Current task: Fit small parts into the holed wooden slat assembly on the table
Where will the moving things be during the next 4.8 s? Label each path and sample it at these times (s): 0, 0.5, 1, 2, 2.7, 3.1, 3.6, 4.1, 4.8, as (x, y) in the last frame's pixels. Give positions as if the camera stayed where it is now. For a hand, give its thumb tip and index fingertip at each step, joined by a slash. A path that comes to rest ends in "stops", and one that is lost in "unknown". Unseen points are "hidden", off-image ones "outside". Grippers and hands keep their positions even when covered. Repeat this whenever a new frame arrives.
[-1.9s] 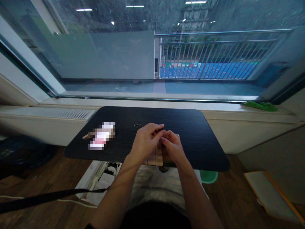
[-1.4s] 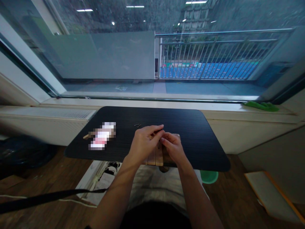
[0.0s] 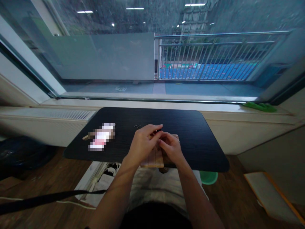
right hand: (156, 140)/(157, 138) (166, 164)/(166, 136) (163, 160)/(166, 136) (160, 137)/(155, 135) (159, 139)/(154, 137) (159, 138)/(154, 138) (158, 137)/(152, 137) (156, 138)/(152, 138) (156, 139)/(155, 139)

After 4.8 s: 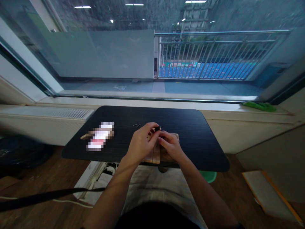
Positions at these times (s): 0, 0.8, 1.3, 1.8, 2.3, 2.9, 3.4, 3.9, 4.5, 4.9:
right hand: (156, 138)/(154, 139) (155, 139)/(156, 138) (158, 138)/(160, 132) (157, 139)/(157, 131) (158, 139)/(158, 132) (157, 140)/(159, 134) (156, 140)/(158, 135) (156, 139)/(155, 138) stops

